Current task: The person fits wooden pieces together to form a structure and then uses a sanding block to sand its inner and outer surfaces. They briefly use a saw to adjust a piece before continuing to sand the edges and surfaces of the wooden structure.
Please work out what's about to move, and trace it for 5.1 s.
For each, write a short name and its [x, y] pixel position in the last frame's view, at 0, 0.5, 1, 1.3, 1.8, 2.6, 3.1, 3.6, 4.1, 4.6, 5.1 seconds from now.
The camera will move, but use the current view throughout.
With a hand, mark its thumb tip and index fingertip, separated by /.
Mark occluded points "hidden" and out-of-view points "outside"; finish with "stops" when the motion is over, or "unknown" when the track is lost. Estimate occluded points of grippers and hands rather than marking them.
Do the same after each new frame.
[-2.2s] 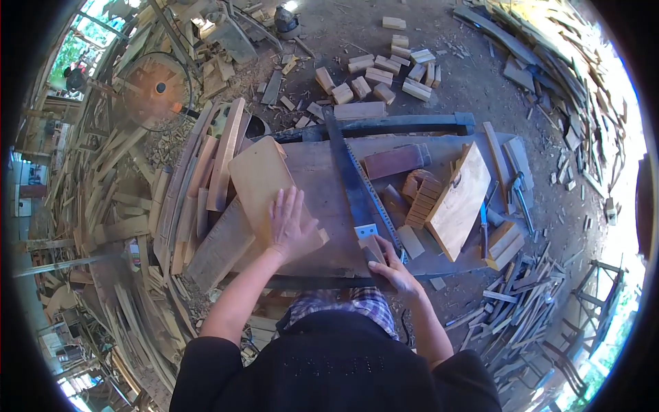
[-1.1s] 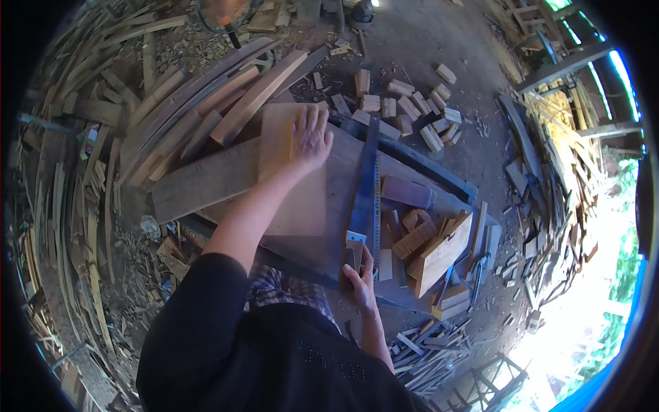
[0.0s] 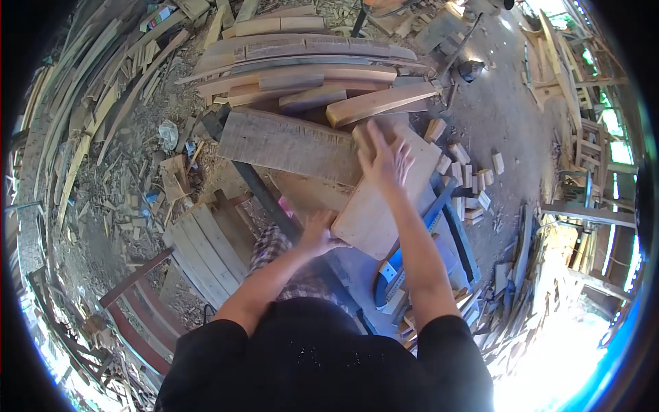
wooden sanding block with dark sandpaper: [372, 141] [391, 139] [374, 153] [365, 170] [388, 134] [345, 216] [359, 193] [378, 168] [401, 126] [403, 114] [402, 121]
right hand: [365, 152]/[372, 125] [378, 155]/[389, 129] [364, 170]/[370, 143] [352, 184]/[366, 156] [375, 148]/[392, 124] [336, 227]/[344, 198] [343, 205]/[356, 176] [355, 181]/[374, 155] [379, 142]/[399, 119] [385, 129]/[405, 107] [383, 136]/[400, 114]

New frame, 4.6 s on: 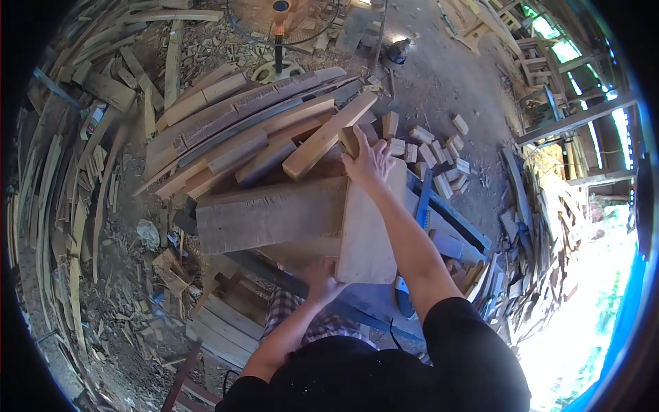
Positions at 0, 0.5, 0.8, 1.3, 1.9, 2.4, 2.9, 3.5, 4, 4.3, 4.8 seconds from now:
wooden sanding block with dark sandpaper: [355, 142] [357, 149] [348, 237] [349, 198] [379, 192] [389, 261] [391, 266] [400, 266] [409, 200] [400, 273] [406, 228]
left hand: [352, 283]/[337, 262] [351, 284]/[336, 262] [350, 282]/[335, 261] [354, 280]/[340, 262] [337, 271]/[333, 253] [350, 221]/[344, 205] [377, 216]/[370, 191] [371, 210]/[360, 186] [376, 215]/[368, 190] [380, 215]/[381, 190] [385, 215]/[383, 189]
right hand: [344, 164]/[354, 134] [345, 172]/[352, 143] [338, 245]/[338, 214] [339, 224]/[338, 193] [364, 210]/[375, 181] [377, 276]/[393, 251] [379, 278]/[395, 253] [389, 268]/[414, 245] [399, 209]/[421, 192] [390, 280]/[414, 258] [400, 237]/[420, 216]

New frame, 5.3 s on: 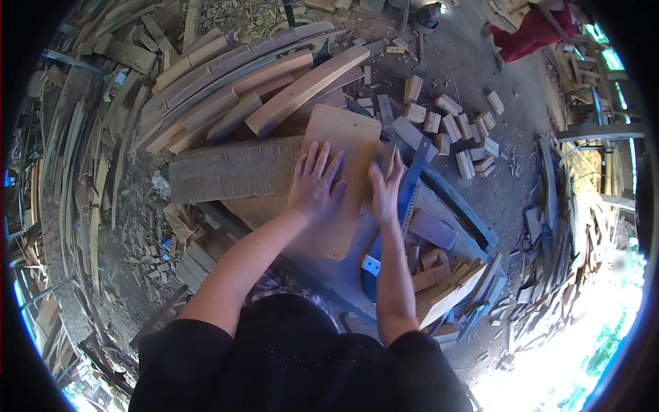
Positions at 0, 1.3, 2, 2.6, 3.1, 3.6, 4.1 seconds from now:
wooden sanding block with dark sandpaper: [386, 165] [356, 166] [350, 161] stops
left hand: [341, 181]/[339, 151] [334, 178]/[332, 150] [244, 260]/[244, 256] [257, 289]/[253, 281] [244, 270]/[237, 263] [245, 274]/[240, 268] [224, 293]/[212, 294]
right hand: [369, 175]/[394, 157] [344, 175]/[364, 147] [346, 226]/[365, 204] [291, 278]/[289, 275] [274, 261]/[269, 257] [280, 280]/[276, 276] [281, 306]/[279, 303]

